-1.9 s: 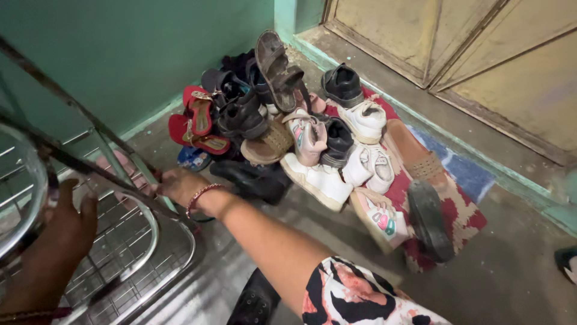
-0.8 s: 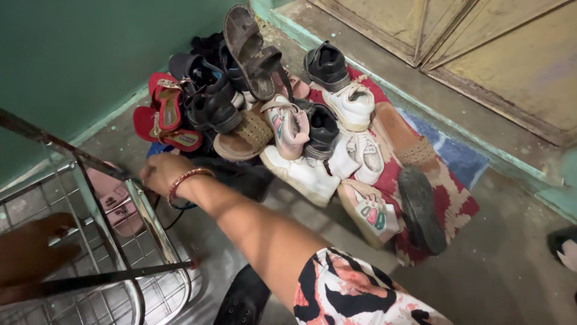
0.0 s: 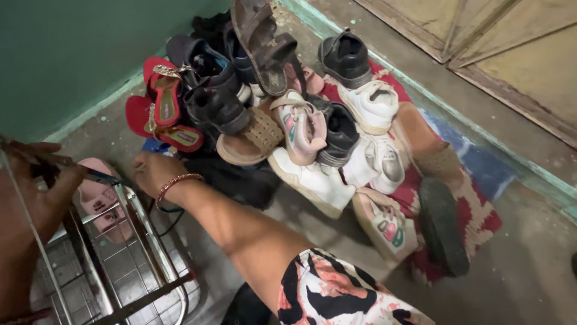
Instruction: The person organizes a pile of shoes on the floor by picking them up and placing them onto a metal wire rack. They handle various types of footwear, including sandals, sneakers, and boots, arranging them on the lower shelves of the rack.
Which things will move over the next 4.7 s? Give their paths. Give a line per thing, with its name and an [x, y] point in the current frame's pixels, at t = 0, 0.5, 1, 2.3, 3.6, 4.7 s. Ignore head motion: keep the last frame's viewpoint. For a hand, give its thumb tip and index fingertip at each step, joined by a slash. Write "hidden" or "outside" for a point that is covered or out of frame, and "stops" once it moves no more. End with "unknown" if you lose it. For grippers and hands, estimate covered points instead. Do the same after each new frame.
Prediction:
metal wire shoe rack: [86, 253] [82, 243] [73, 265] [102, 254] [53, 290] hidden
pink slide sandal: [105, 200] [105, 200] [127, 227] [155, 121] [174, 103] [82, 164]
left hand: [81, 171]/[53, 150] [71, 158]/[76, 167] [108, 195]/[98, 207] [79, 180]/[90, 194] [84, 204]/[32, 177] outside
right hand: [135, 175]/[138, 168] [129, 179]/[126, 173] [116, 224]/[109, 222] [173, 139]/[156, 129] [173, 171]/[144, 142] outside

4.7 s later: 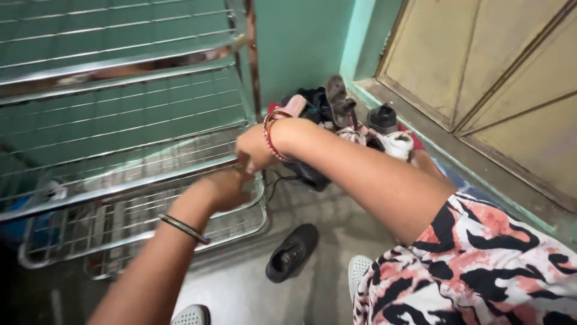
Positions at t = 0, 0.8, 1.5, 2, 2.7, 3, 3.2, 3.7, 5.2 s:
metal wire shoe rack: [131, 149] [129, 143] [114, 135] [118, 128] [122, 118] [125, 115] [121, 115] [129, 121] [126, 112]
left hand: [253, 197]/[251, 182] [176, 178]/[161, 150] [190, 143]/[173, 120] [185, 150]/[175, 121] [122, 173]/[101, 124] [121, 173]/[114, 130] [115, 171]/[110, 129] [114, 170]/[110, 128] [118, 155]/[106, 120]
right hand: [254, 173]/[245, 167] [221, 164]/[211, 156] [226, 134]/[230, 126] [221, 136]/[223, 121] [181, 148]/[176, 101] [167, 157]/[159, 115] [165, 156]/[162, 125] [175, 150]/[166, 128] [175, 134]/[160, 120]

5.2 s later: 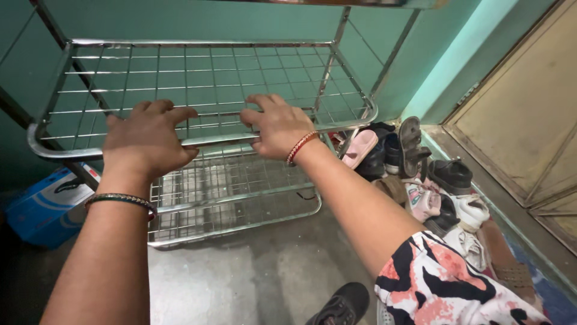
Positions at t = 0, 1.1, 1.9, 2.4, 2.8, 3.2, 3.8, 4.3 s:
metal wire shoe rack: [216, 108] [219, 105] [214, 86] [215, 88] [210, 91] [215, 81] [215, 82] [222, 84]
left hand: [195, 153]/[191, 112] [198, 152]/[195, 114] [183, 151]/[180, 107] [208, 165]/[175, 110] [199, 160]/[175, 117] [204, 182]/[182, 120] [208, 192]/[183, 123] [217, 178]/[192, 129]
right hand: [259, 142]/[247, 124] [260, 141]/[242, 104] [280, 161]/[260, 117] [322, 146]/[319, 103] [328, 150]/[324, 111] [327, 166]/[329, 112] [319, 168]/[327, 107] [308, 157]/[316, 114]

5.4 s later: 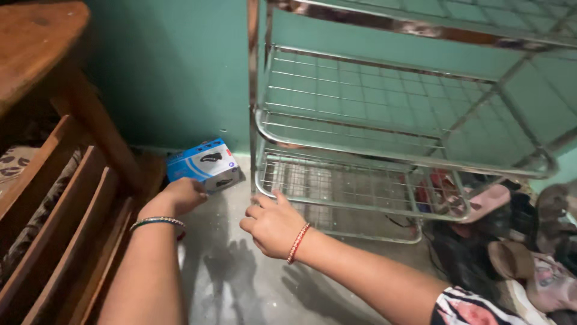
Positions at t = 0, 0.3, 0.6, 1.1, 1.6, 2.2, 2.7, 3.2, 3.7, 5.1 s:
blue shoe box: [203, 168] [203, 168] [210, 171] [214, 180] [219, 183] [219, 186] [217, 187] [217, 189] [218, 198] [213, 218]
left hand: [205, 198]/[203, 193] [199, 181]/[186, 175] [197, 176]/[181, 173] [186, 191]/[179, 190] [190, 181]/[183, 166] [206, 188]/[202, 179] [217, 203]/[203, 190] [218, 195]/[192, 171] [219, 212]/[212, 203] [194, 201]/[207, 204]
right hand: [256, 235]/[249, 227] [228, 206]/[222, 189] [229, 194]/[229, 171] [232, 200]/[235, 177] [230, 204]/[230, 186] [232, 205]/[231, 187] [229, 204]/[228, 186] [227, 206]/[227, 191] [227, 207]/[226, 191] [197, 235]/[215, 196]

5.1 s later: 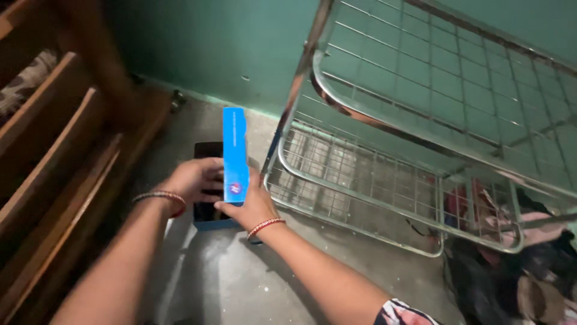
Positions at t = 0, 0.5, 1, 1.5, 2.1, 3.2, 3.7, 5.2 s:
blue shoe box: [225, 176] [228, 184] [227, 200] [232, 206] [244, 200] [418, 253] [359, 182] [336, 129]
left hand: [219, 164]/[231, 168] [218, 218]/[218, 224] [222, 207]/[223, 217] [205, 203]/[209, 213] [219, 175]/[224, 194] [396, 217]/[364, 227] [337, 148]/[329, 165] [329, 152]/[305, 159]
right hand: [218, 206]/[244, 165] [225, 232]/[235, 193] [247, 215]/[269, 192] [242, 211]/[263, 211] [267, 190]/[258, 203] [455, 231]/[392, 230] [415, 210]/[418, 179] [481, 203]/[477, 182]

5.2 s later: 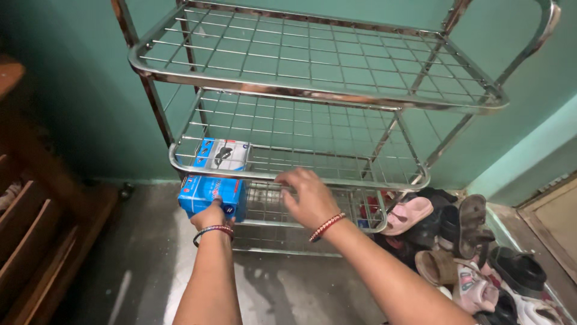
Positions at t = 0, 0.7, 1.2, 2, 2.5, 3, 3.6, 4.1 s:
blue shoe box: [216, 178] [217, 178] [219, 176] [218, 170] [221, 171] [222, 171] [242, 185] [242, 185]
left hand: [219, 196]/[207, 208] [213, 191]/[212, 199] [216, 187]/[209, 202] [236, 196]/[209, 183] [238, 196]/[216, 184] [233, 205]/[217, 184] [271, 230]/[262, 203] [323, 267]/[320, 232]
right hand: [285, 193]/[280, 182] [278, 207]/[274, 173] [278, 210]/[272, 171] [276, 207]/[273, 175] [281, 218]/[272, 179] [290, 221]/[278, 192] [341, 245]/[329, 216] [363, 252]/[351, 219]

